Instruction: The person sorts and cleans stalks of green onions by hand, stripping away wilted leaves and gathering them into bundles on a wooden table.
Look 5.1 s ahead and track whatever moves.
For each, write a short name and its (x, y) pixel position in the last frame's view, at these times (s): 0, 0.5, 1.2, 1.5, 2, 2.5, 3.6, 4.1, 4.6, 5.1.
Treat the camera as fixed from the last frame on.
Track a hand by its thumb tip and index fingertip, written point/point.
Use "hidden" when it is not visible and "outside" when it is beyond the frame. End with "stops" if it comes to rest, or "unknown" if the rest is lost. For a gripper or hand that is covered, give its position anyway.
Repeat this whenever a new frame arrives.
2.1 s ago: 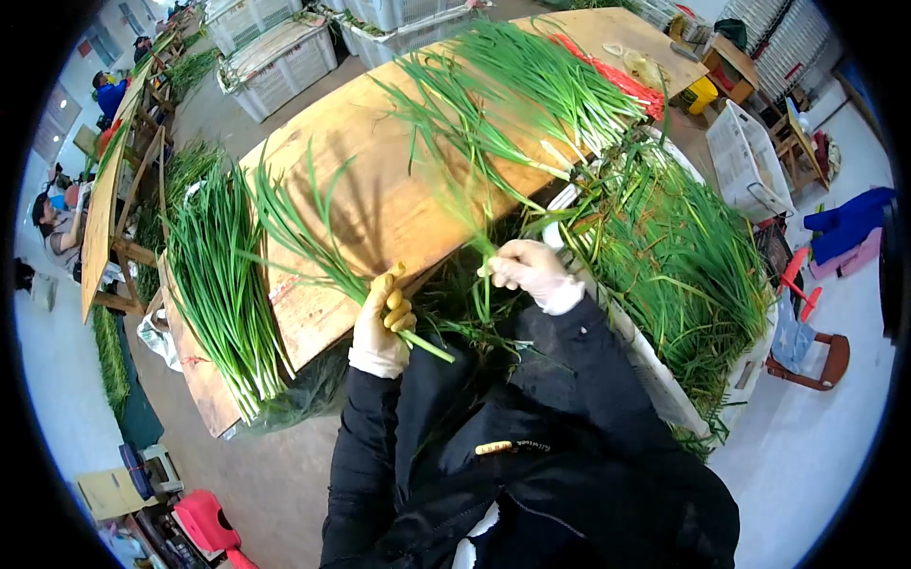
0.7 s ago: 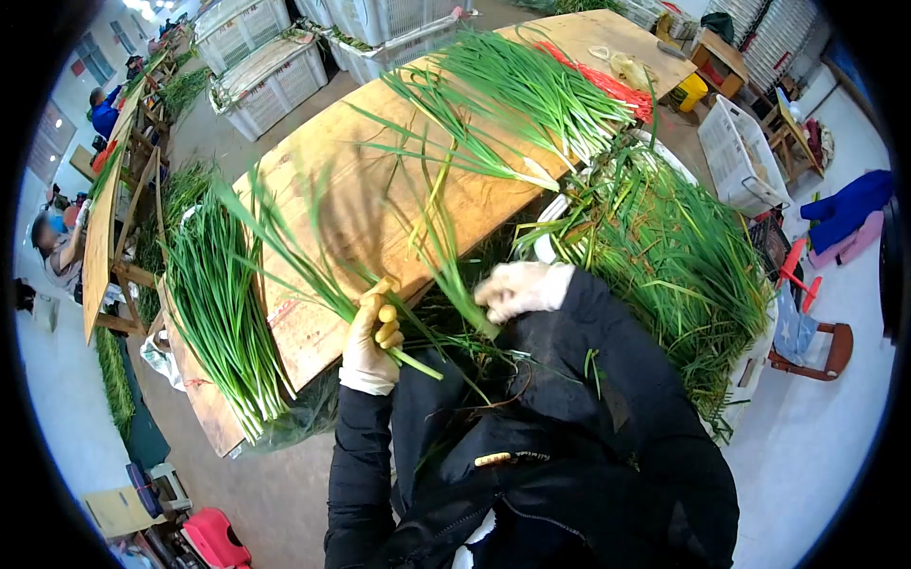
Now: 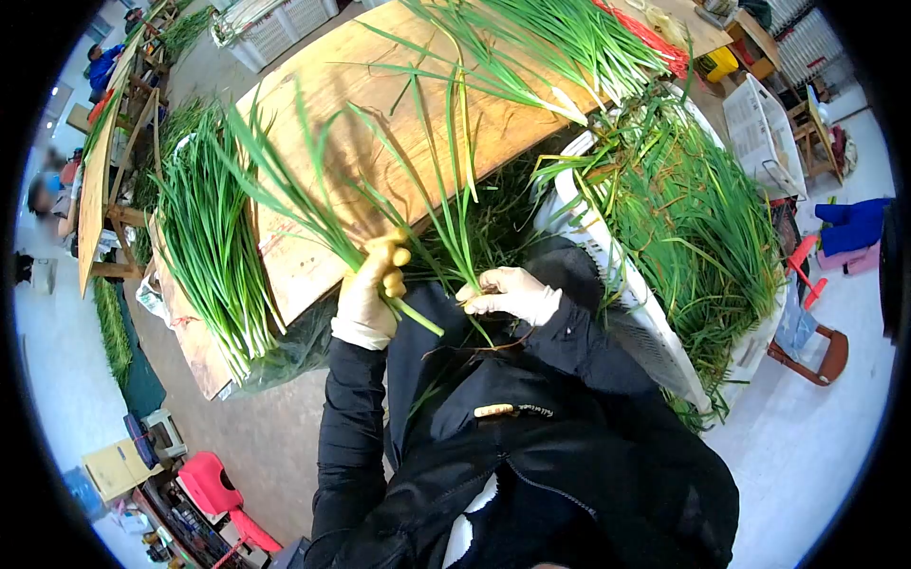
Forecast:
small bunch of green onions: (325, 228) (411, 229) (430, 248) (386, 238) (271, 122) (494, 306) (402, 186) (337, 186) (359, 183) (372, 183)
single green onion stalk: (455, 242) (453, 239) (459, 281) hidden hidden hidden hidden hidden hidden hidden
single green onion stalk: (515, 88) (515, 88) (515, 88) (515, 88) (515, 88) (508, 75) (456, 199) (404, 212) (416, 179) (436, 221)
left hand: (382, 246)/(396, 237) (462, 275)/(463, 271) (453, 302)/(459, 297) (416, 275)/(435, 263) (288, 159)/(279, 149) (388, 332)/(430, 294) (442, 216)/(445, 215) (380, 194)/(388, 192) (400, 198)/(405, 191) (418, 213)/(422, 212)
right hand: (474, 305)/(462, 292) (467, 309)/(478, 309) (561, 228)/(556, 218) (517, 190)/(528, 182) (553, 306)/(534, 283) (571, 118)/(571, 113) (500, 251)/(484, 256) (510, 311)/(510, 312) (457, 249)/(455, 245) (481, 253)/(470, 259)

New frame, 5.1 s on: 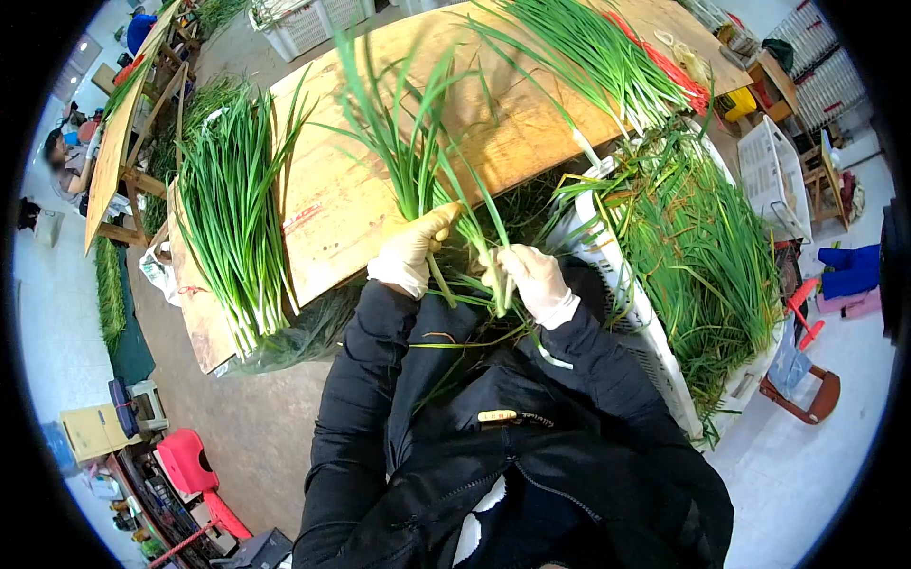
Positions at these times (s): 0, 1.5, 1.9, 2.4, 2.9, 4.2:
small bunch of green onions: (408, 178) (434, 188) (420, 192) (440, 194) (423, 197) (454, 200)
single green onion stalk: (467, 220) (479, 243) (473, 237) (495, 236) (528, 207) (527, 196)
left hand: (450, 211)/(453, 212) (466, 224)/(470, 227) (449, 217)/(454, 213) (480, 231)/(478, 229) (461, 253)/(462, 239) (501, 242)/(498, 235)
right hand: (505, 257)/(492, 262) (512, 265)/(519, 269) (545, 266)/(540, 275) (506, 300)/(494, 298) (555, 277)/(535, 275) (545, 287)/(536, 284)

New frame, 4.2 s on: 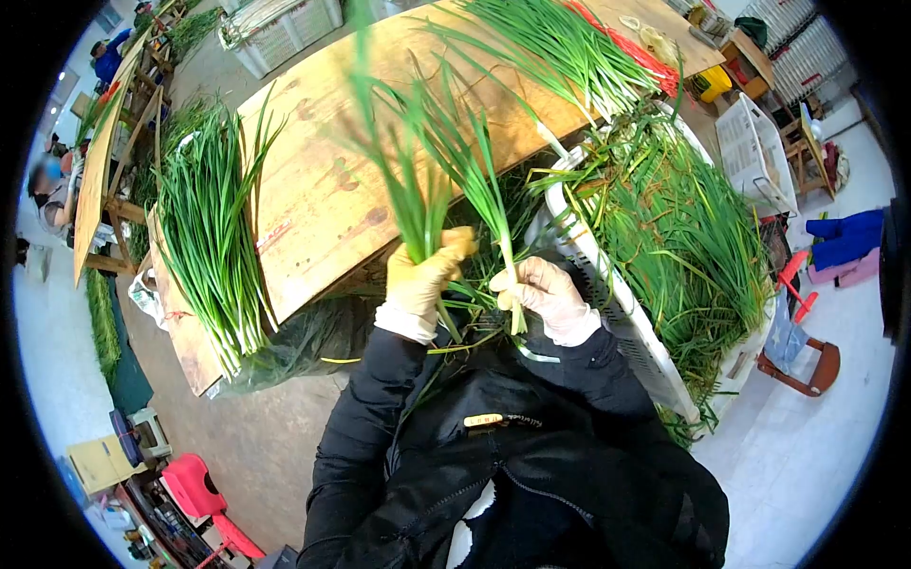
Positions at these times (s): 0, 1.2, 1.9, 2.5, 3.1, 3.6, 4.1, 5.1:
small bunch of green onions: (413, 206) (337, 192) (209, 156) (361, 119) (387, 157) (363, 161) (358, 43) (251, 176)
single green onion stalk: (484, 195) (488, 113) hidden hidden hidden hidden hidden hidden
left hand: (463, 244)/(461, 237) (377, 209)/(391, 194) (271, 223)/(287, 215) (383, 157)/(390, 150) (411, 178)/(426, 165) (414, 212)/(430, 199) (393, 194)/(385, 144) (260, 201)/(291, 164)
right hand: (513, 286)/(504, 283) (509, 194)/(503, 183) (388, 126)/(379, 94) (559, 193)/(552, 180) (436, 275)/(424, 248) (417, 246)/(427, 185) (308, 23)/outside (314, 234)/(314, 221)

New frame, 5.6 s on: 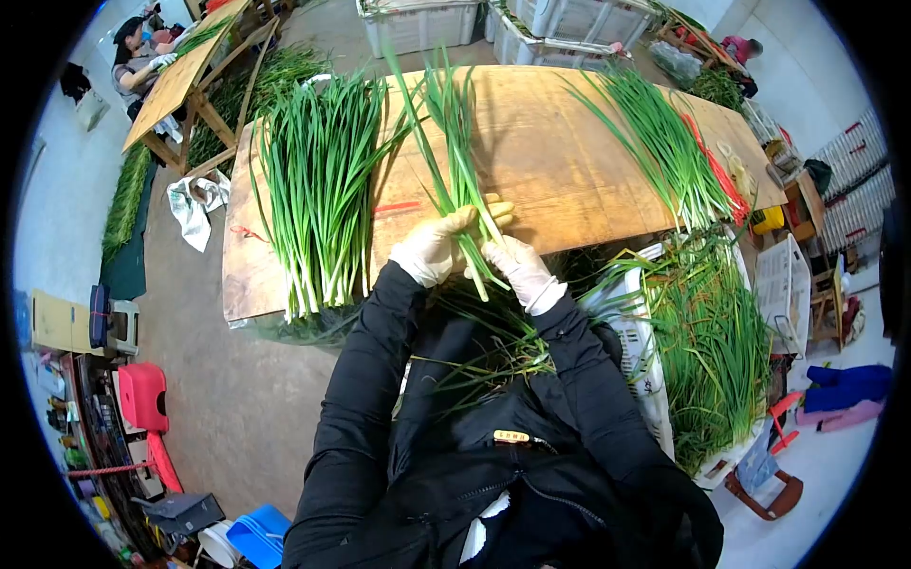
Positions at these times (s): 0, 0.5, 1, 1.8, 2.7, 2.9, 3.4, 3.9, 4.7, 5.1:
small bunch of green onions: (458, 171) (463, 176) (410, 154) (321, 163) hidden hidden hidden hidden hidden hidden
large bunch of green onions: hidden hidden hidden hidden (723, 378) (723, 378) (724, 372) (733, 384) (705, 395) (723, 448)
left hand: (467, 206)/(494, 201) (470, 202)/(489, 204) (421, 172)/(396, 120) (335, 203)/(305, 168) (507, 364)/(509, 348) (511, 297)/(515, 271) (630, 403)/(632, 387) (732, 441)/(708, 440) (707, 442)/(701, 448) (692, 511)/(685, 504)
right hand: (487, 247)/(472, 247) (470, 292)/(472, 291) (393, 296)/(399, 292) (517, 354)/(515, 364) (693, 462)/(696, 457) (717, 457)/(748, 449) (744, 426)/(744, 420) (741, 442)/(745, 438) (732, 459)/(709, 451) (713, 468)/(704, 454)

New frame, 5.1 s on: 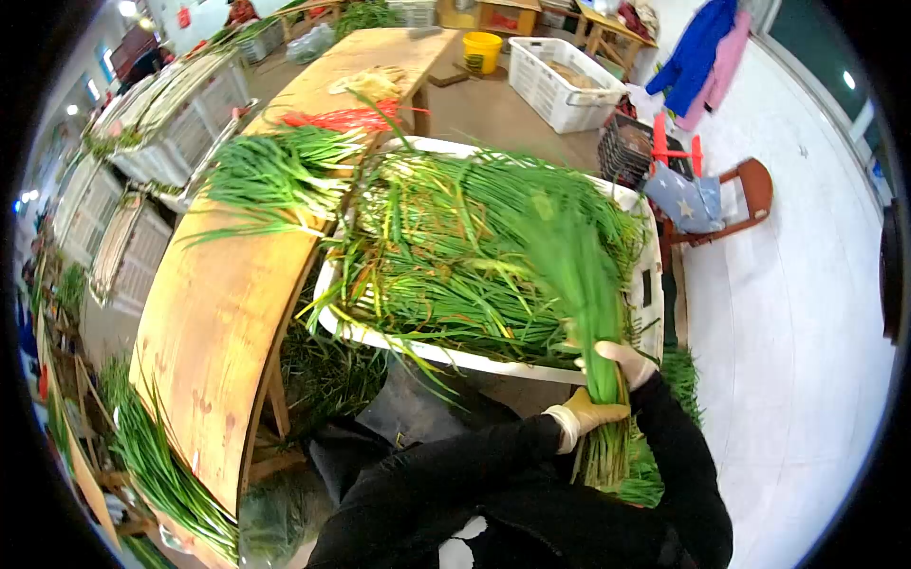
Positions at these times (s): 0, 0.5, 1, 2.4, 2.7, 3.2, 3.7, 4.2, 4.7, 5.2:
large bunch of green onions: (591, 320) (299, 226) (127, 279) (113, 380) (175, 464) (178, 510) (164, 526) (179, 541) (154, 518) (134, 466)
left hand: (627, 408)/(622, 397) (262, 302)/(233, 226) (78, 319)/(68, 291) unknown
right hand: (602, 350)/(583, 341) (267, 374)/(245, 277) (94, 368)/(78, 304) (168, 439)/(107, 352) (279, 506)/(298, 488) (387, 387)/(390, 396) (305, 482)/(280, 486) (250, 440)/(214, 435) (251, 406)/(209, 386) (299, 469)/(281, 447)

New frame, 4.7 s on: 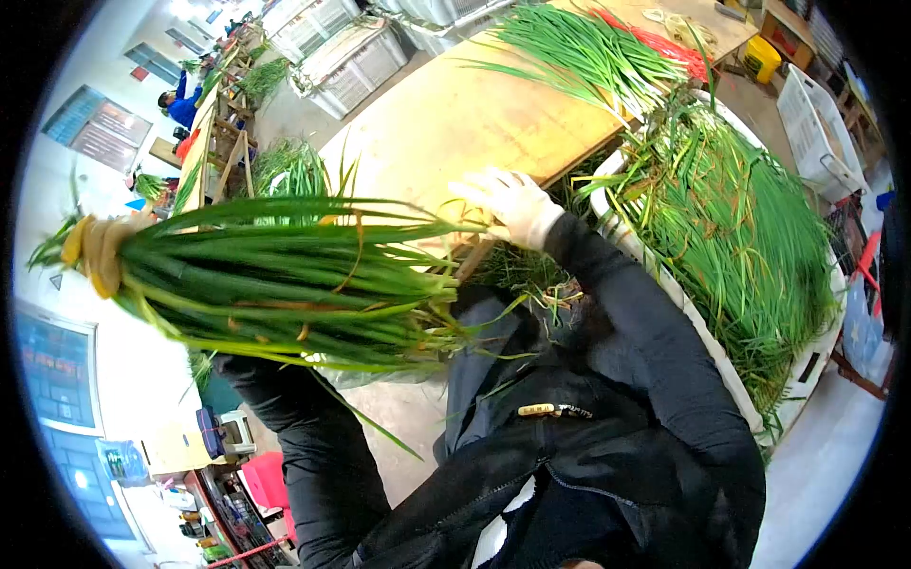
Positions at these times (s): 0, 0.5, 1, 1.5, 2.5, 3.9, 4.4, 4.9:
large bunch of green onions: (270, 282) (288, 219) (363, 223) (322, 215) (313, 216) (451, 161) (552, 149) (604, 193)
left hand: (80, 253)/(79, 257) (99, 181)/(110, 152) (176, 110)/(205, 90) (168, 116)/(189, 114) (159, 137)/(177, 137) (307, 3)/outside (491, 288)/(506, 271) (489, 279)/(518, 252)
right hand: (487, 230)/(461, 186) (536, 313)/(510, 283) (552, 278)/(547, 284) (535, 298)/(529, 244) (486, 290)/(486, 215) (412, 57)/(407, 53) (596, 22)/(580, 12) (681, 88)/(656, 64)

